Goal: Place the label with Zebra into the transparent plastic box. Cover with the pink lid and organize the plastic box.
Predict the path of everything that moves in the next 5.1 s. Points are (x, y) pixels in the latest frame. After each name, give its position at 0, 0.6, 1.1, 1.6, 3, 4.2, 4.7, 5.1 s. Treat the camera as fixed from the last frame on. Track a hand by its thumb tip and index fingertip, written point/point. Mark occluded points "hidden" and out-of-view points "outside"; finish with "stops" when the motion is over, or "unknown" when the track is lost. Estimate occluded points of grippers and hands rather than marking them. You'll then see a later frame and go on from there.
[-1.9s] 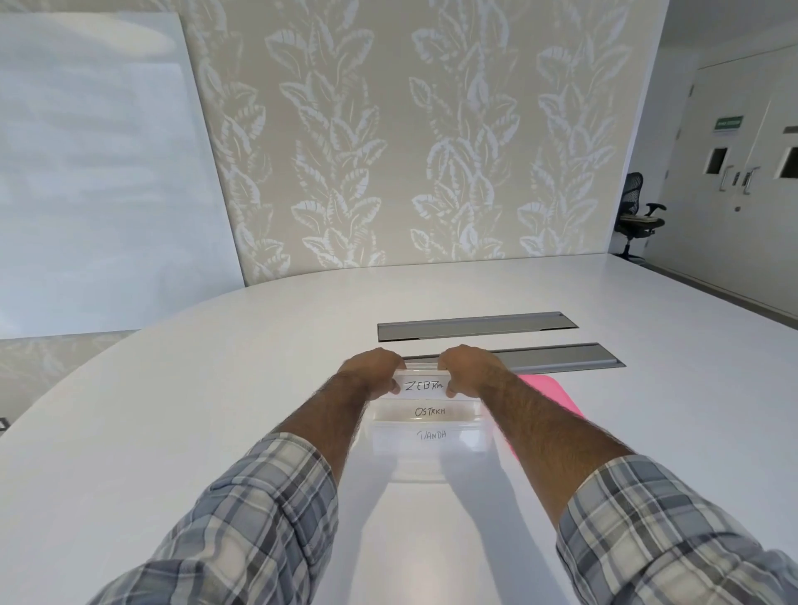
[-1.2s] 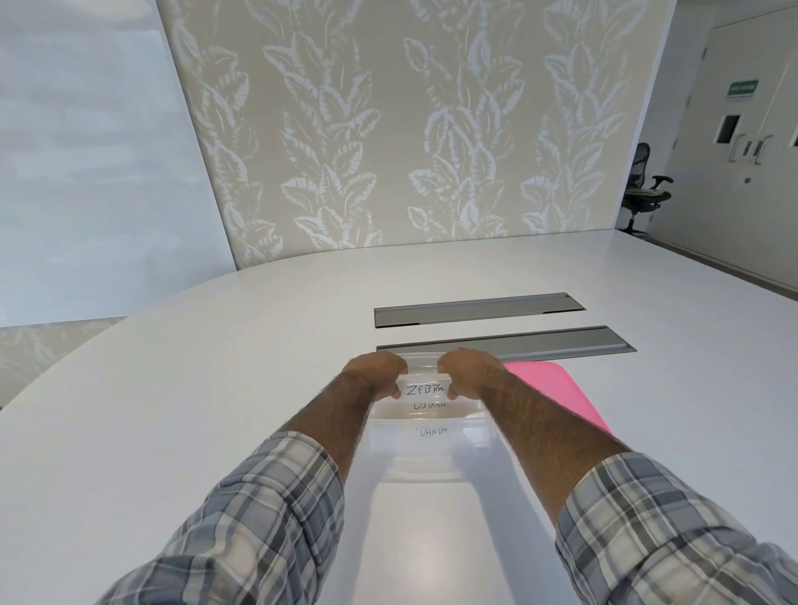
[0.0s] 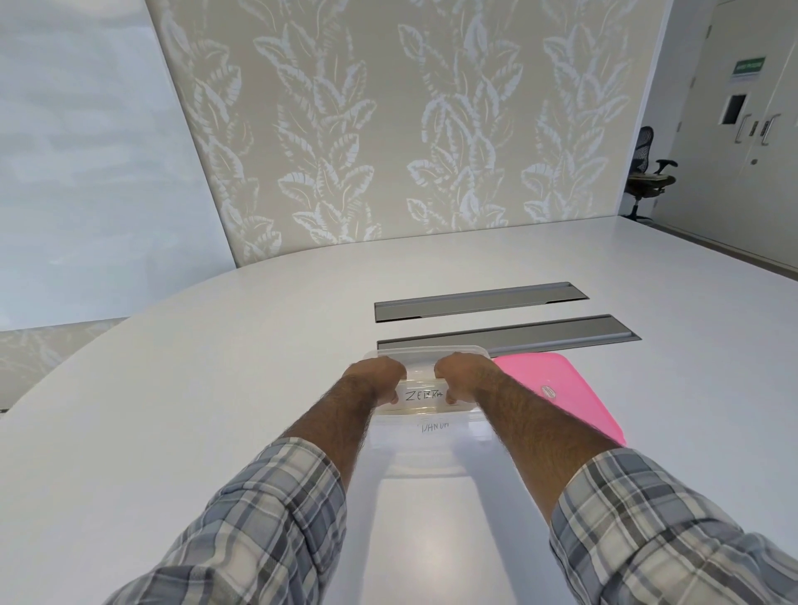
pink plastic lid: (554, 393) (554, 393) (554, 393) (554, 393) (566, 403) (569, 390) (568, 368) (512, 372)
left hand: (390, 396)/(400, 374) (403, 367)/(403, 356) (418, 365)/(404, 325) (442, 379)/(426, 330) (565, 398)/(532, 391) (533, 378)/(521, 376) (538, 337)/(540, 336) (474, 327)/(478, 330)
right hand: (456, 398)/(446, 375) (435, 363)/(456, 365) (448, 367)/(456, 326) (482, 383)/(499, 326) (587, 393)/(597, 379) (601, 390)/(606, 382) (599, 340)/(610, 332) (552, 327)/(558, 324)

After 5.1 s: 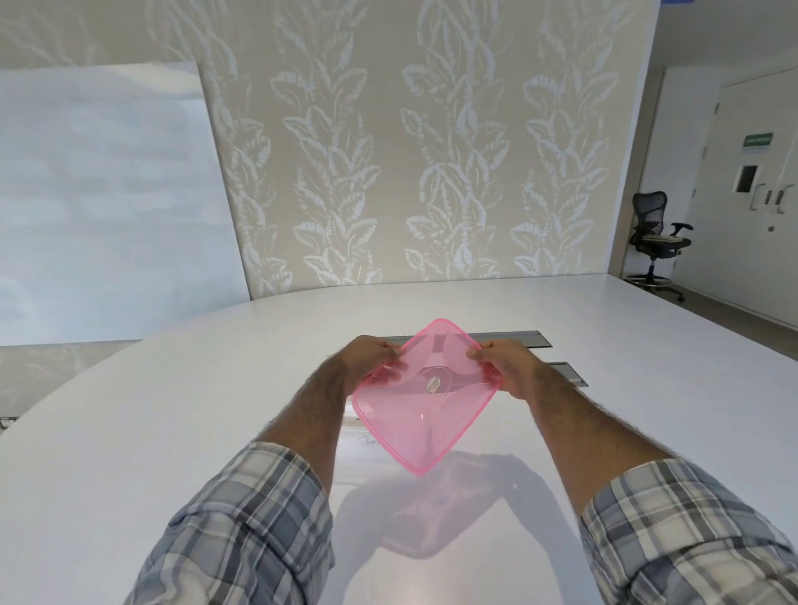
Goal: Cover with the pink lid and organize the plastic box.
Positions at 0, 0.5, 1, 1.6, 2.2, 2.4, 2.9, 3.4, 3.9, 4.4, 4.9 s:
pink plastic lid: (429, 394) (348, 368) (333, 373) (351, 393) (352, 396) (354, 399) (359, 400) stops
left hand: (399, 354)/(404, 357) (304, 358)/(299, 357) (287, 374)/(286, 379) (308, 391)/(303, 394) (310, 397)/(304, 402) (309, 399)/(304, 405) (304, 393)/(306, 400) (320, 376)/(317, 384) (323, 373)/(318, 380) (321, 373)/(322, 380) (328, 367)/(327, 378)
right hand: (467, 359)/(471, 357) (417, 351)/(420, 353) (407, 361)/(422, 367) (419, 388)/(427, 389) (423, 395)/(431, 394) (423, 395)/(431, 392) (427, 393)/(431, 394) (426, 383)/(428, 386) (430, 382)/(430, 381) (431, 383)/(428, 386) (414, 369)/(418, 382)

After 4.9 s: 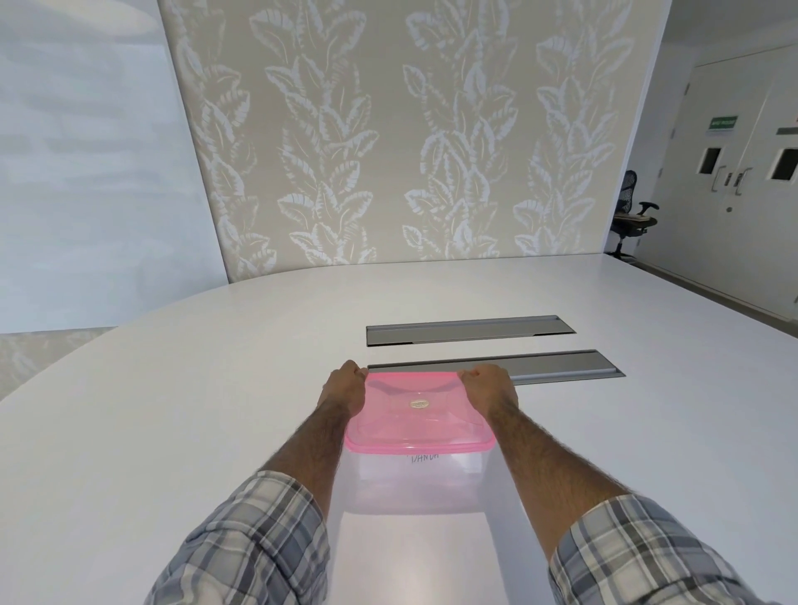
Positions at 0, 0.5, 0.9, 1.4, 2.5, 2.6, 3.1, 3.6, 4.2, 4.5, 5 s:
left hand: (359, 368)/(358, 381) (355, 372)/(355, 376) (364, 372)/(365, 380) (368, 364)/(363, 381) (406, 381)/(370, 356) (406, 382)/(370, 356) (403, 382)/(369, 359) (401, 382)/(371, 356) (402, 382)/(375, 354) (403, 382)/(374, 357) (401, 383)/(374, 360)
right hand: (463, 369)/(472, 385) (465, 372)/(476, 380) (466, 372)/(476, 382) (467, 372)/(477, 382) (471, 374)/(468, 383) (471, 375)/(469, 384) (469, 361)/(474, 377) (467, 373)/(467, 382) (459, 366)/(460, 375) (457, 362)/(461, 377) (436, 381)/(462, 383)

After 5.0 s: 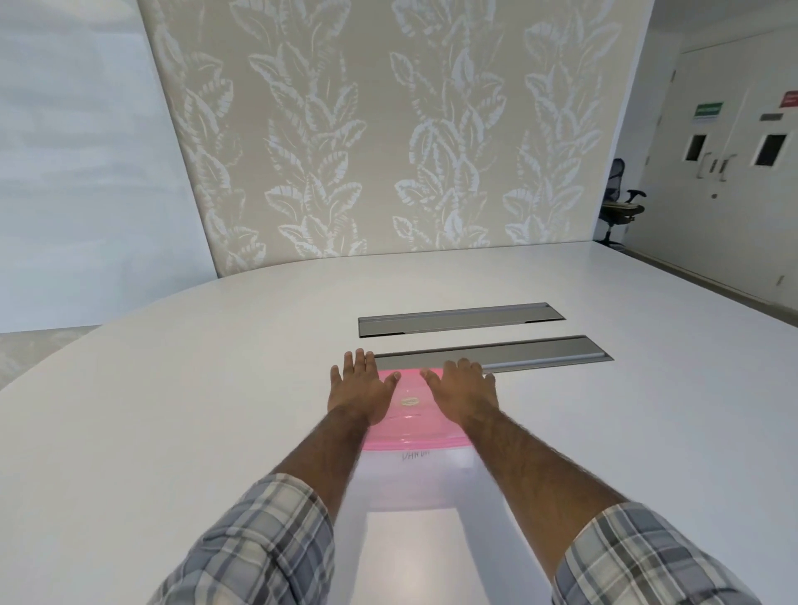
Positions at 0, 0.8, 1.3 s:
left hand: (394, 372)/(367, 350) (398, 398)/(369, 372) (398, 396)/(367, 371)
right hand: (428, 369)/(454, 371) (411, 393)/(433, 368) (411, 392)/(435, 367)

